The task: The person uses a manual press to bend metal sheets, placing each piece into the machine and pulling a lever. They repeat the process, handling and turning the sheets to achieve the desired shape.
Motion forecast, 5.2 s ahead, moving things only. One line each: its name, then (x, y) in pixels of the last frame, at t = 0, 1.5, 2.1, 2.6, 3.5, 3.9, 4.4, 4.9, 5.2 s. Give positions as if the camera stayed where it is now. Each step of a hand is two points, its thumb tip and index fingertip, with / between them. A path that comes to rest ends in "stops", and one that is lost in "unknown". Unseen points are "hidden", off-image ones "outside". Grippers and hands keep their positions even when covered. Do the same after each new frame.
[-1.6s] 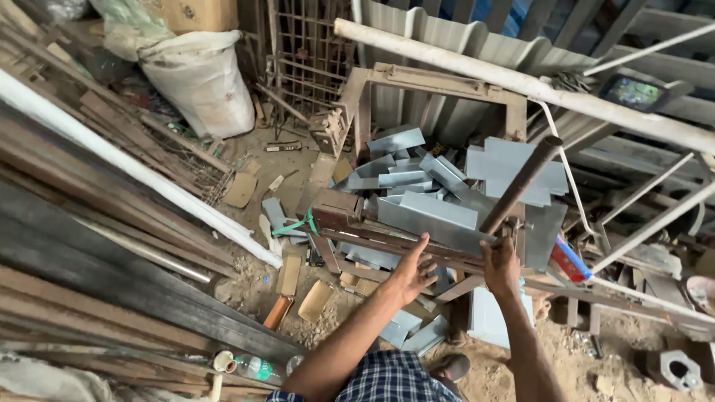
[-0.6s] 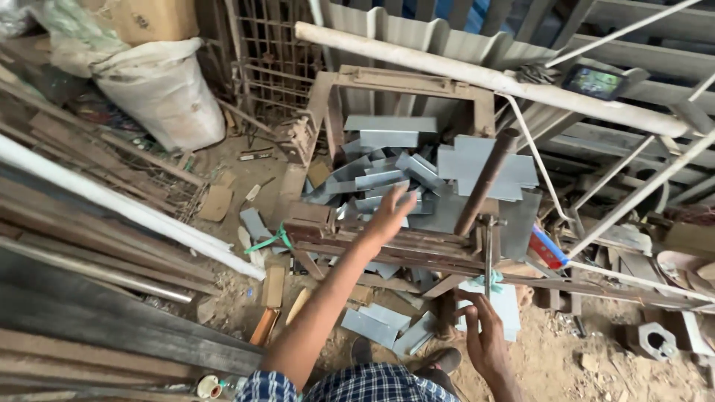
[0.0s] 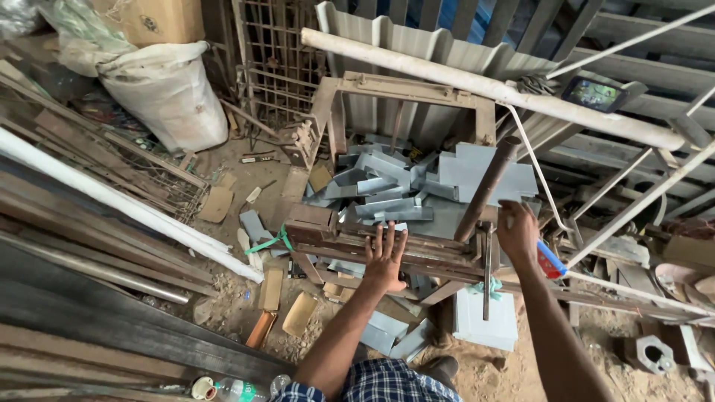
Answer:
notched grey metal sheet: (486, 175) (478, 177) (481, 161) (476, 158) (479, 155) (478, 157) (479, 179) (479, 177) (518, 152)
right hand: (505, 212)/(503, 202) (502, 160)/(496, 159) (513, 128)/(506, 121) (501, 142)/(500, 116) (492, 143)/(504, 114) (492, 155)/(496, 143) (515, 171)/(512, 169) (517, 168)/(510, 169) (555, 175)/(537, 168)

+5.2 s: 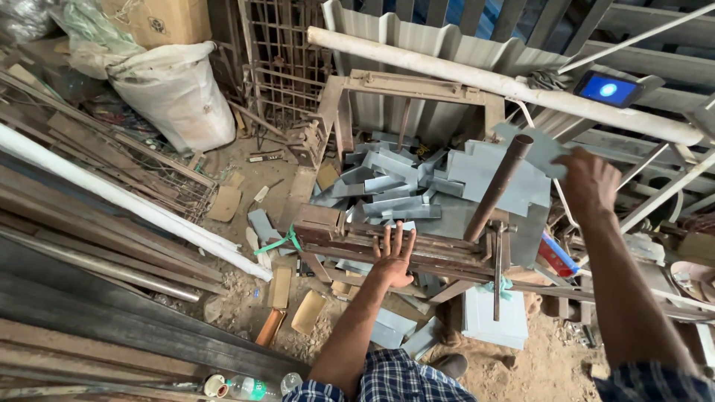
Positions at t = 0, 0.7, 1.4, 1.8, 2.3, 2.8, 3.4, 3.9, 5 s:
notched grey metal sheet: (535, 148) (491, 287) (421, 293) (416, 285) (418, 278) (413, 275) (395, 259) (387, 259) (419, 268)
left hand: (412, 279)/(413, 230) (412, 287)/(430, 290) (372, 282)/(376, 286) (372, 270)/(376, 270) (372, 260)/(377, 263) (371, 260)/(375, 261) (384, 256)/(385, 257) (403, 246)/(402, 251) (374, 246)/(376, 245)
right hand: (574, 172)/(555, 165) (509, 333)/(510, 337) (505, 296)/(477, 290) (468, 292)/(464, 288) (471, 279)/(468, 276) (467, 279)/(468, 277) (451, 253)/(455, 255) (444, 251)/(440, 260) (472, 265)/(466, 268)

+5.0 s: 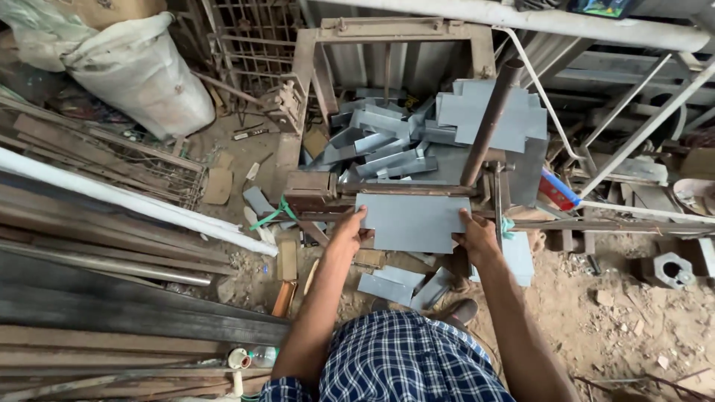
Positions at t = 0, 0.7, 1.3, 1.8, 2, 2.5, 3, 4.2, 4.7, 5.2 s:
notched grey metal sheet: (412, 221) (412, 213) (413, 219) (413, 217) (412, 217) (413, 215) (407, 213) (404, 193) (413, 171) (409, 178)
thick rusty pipe lever of the press: (492, 123) (492, 123) (484, 127) (484, 128) (486, 129) (476, 184) (470, 183) (488, 179) (484, 119) (484, 119)
thin steel clamp handle of the press: (497, 209) (497, 209) (497, 209) (497, 209) (497, 209) (497, 209) (497, 209) hidden (493, 181) (492, 182)
left hand: (365, 207)/(367, 206) (385, 223)/(384, 229) (388, 229)/(386, 236) (387, 228)/(386, 233) (386, 229)/(386, 233) (387, 229)/(388, 234) (381, 230)/(386, 232) (368, 202)/(383, 198) (435, 188)/(394, 167) (433, 197)/(390, 180)
right hand: (464, 210)/(460, 214) (497, 170)/(538, 149) (493, 99)/(508, 62) (484, 95)/(516, 42) (491, 87)/(511, 77) (480, 152)/(514, 172) (477, 188)/(472, 181) (534, 211)/(513, 192) (458, 185)/(473, 185) (455, 193)/(467, 198)

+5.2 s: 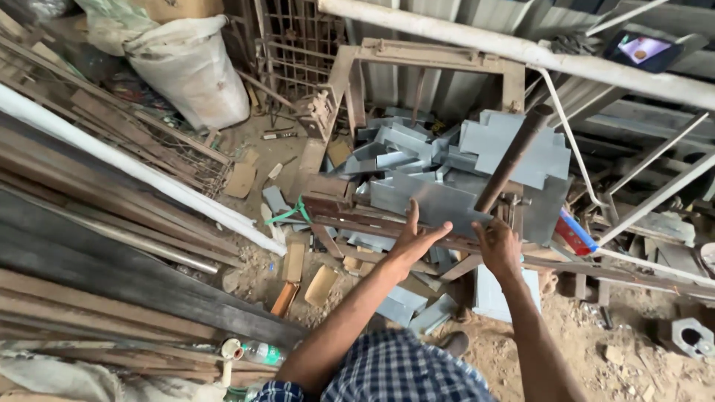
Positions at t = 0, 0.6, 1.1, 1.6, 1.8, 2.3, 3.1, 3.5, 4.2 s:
notched grey metal sheet: (429, 203) (396, 255) (409, 275) (427, 255) (428, 250) (420, 240) (424, 238) (425, 239) (428, 232)
thin steel clamp handle of the press: (513, 221) (511, 250) stops
left hand: (450, 226)/(410, 202) (396, 274)/(385, 253) (377, 269)/(383, 269) (383, 259)/(387, 260) (382, 249)/(385, 253) (376, 224)/(379, 225) (378, 221)/(381, 220) stops
right hand: (473, 226)/(485, 233) (431, 303)/(433, 279) (444, 280)/(435, 276) (439, 278)/(437, 274) (436, 272)/(438, 267) (422, 247)/(425, 246) (438, 260)/(425, 271) (428, 247)/(412, 246) (491, 255)/(464, 255)

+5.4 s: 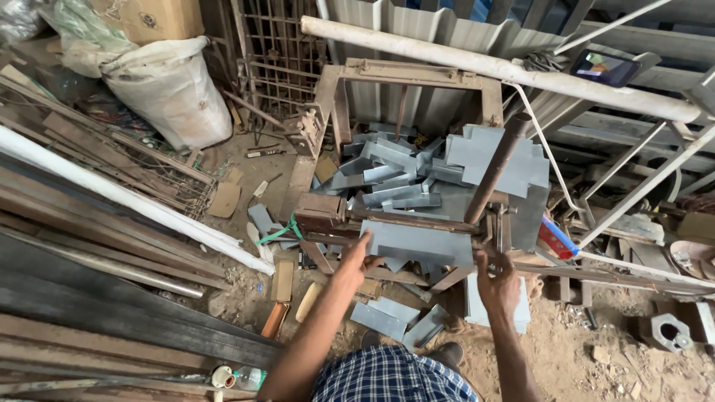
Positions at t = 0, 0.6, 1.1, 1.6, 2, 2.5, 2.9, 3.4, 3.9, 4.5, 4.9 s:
thick rusty pipe lever of the press: (497, 169) (495, 176) (499, 214) (499, 214) (501, 210) (500, 211) (497, 210) (499, 212) (499, 218) (500, 222) (490, 224)
thin steel clamp handle of the press: (499, 234) (492, 263) stops
left hand: (366, 233)/(367, 239) (403, 244)/(406, 254) (404, 256)/(405, 258) (404, 266)/(405, 262) (404, 264)/(405, 261) (404, 266)/(404, 263) (403, 265)/(405, 264) (403, 265)/(405, 263) (403, 264)/(405, 263) (405, 262)/(406, 258) (402, 263)/(400, 257)
right hand: (482, 254)/(495, 250) (499, 144)/(526, 121) (504, 211)/(529, 197) (508, 211)/(529, 192) (507, 206)/(531, 185) (508, 204)/(531, 184) (504, 203)/(527, 186) (505, 207)/(528, 191) (506, 219)/(528, 201) (501, 162)/(523, 215) (466, 205)/(477, 216)

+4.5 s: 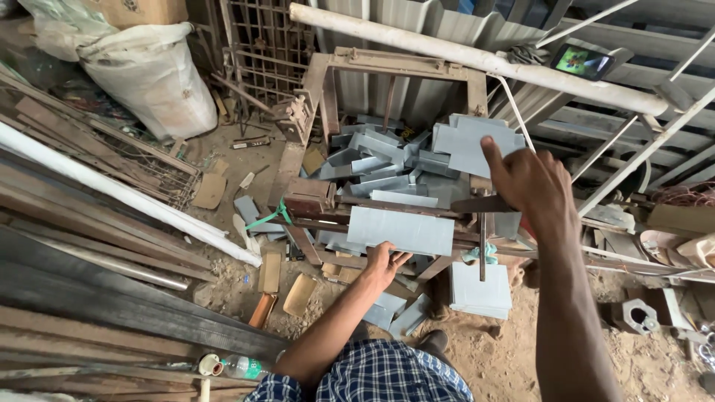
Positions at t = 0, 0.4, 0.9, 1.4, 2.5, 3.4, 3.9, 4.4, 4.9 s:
notched grey metal sheet: (400, 230) (399, 231) (399, 231) (392, 231) (404, 232) (357, 234) (446, 251) (415, 222) (420, 202)
thick rusty pipe lever of the press: (489, 204) (477, 208) (474, 229) (446, 256) (456, 263) (411, 251) (498, 297) (486, 256) (496, 156)
thin steel clamp handle of the press: (483, 242) (483, 242) (483, 242) (483, 242) (483, 242) (483, 242) (483, 242) (483, 242) (493, 216)
left hand: (395, 247)/(395, 243) (392, 248)/(389, 242) (393, 244)/(390, 241) (387, 237)/(382, 236) (422, 213)/(415, 208) (374, 214)/(372, 206) (468, 240)/(464, 228) (423, 260)/(442, 224) (431, 230)/(449, 181)
right hand: (492, 142)/(512, 196) (456, 188)/(467, 199) (472, 239)/(460, 240) (439, 306)/(430, 296) (442, 298)/(448, 298) (405, 298)/(413, 289) (485, 345)/(498, 338) (522, 275)/(503, 268) (462, 228)/(483, 209)

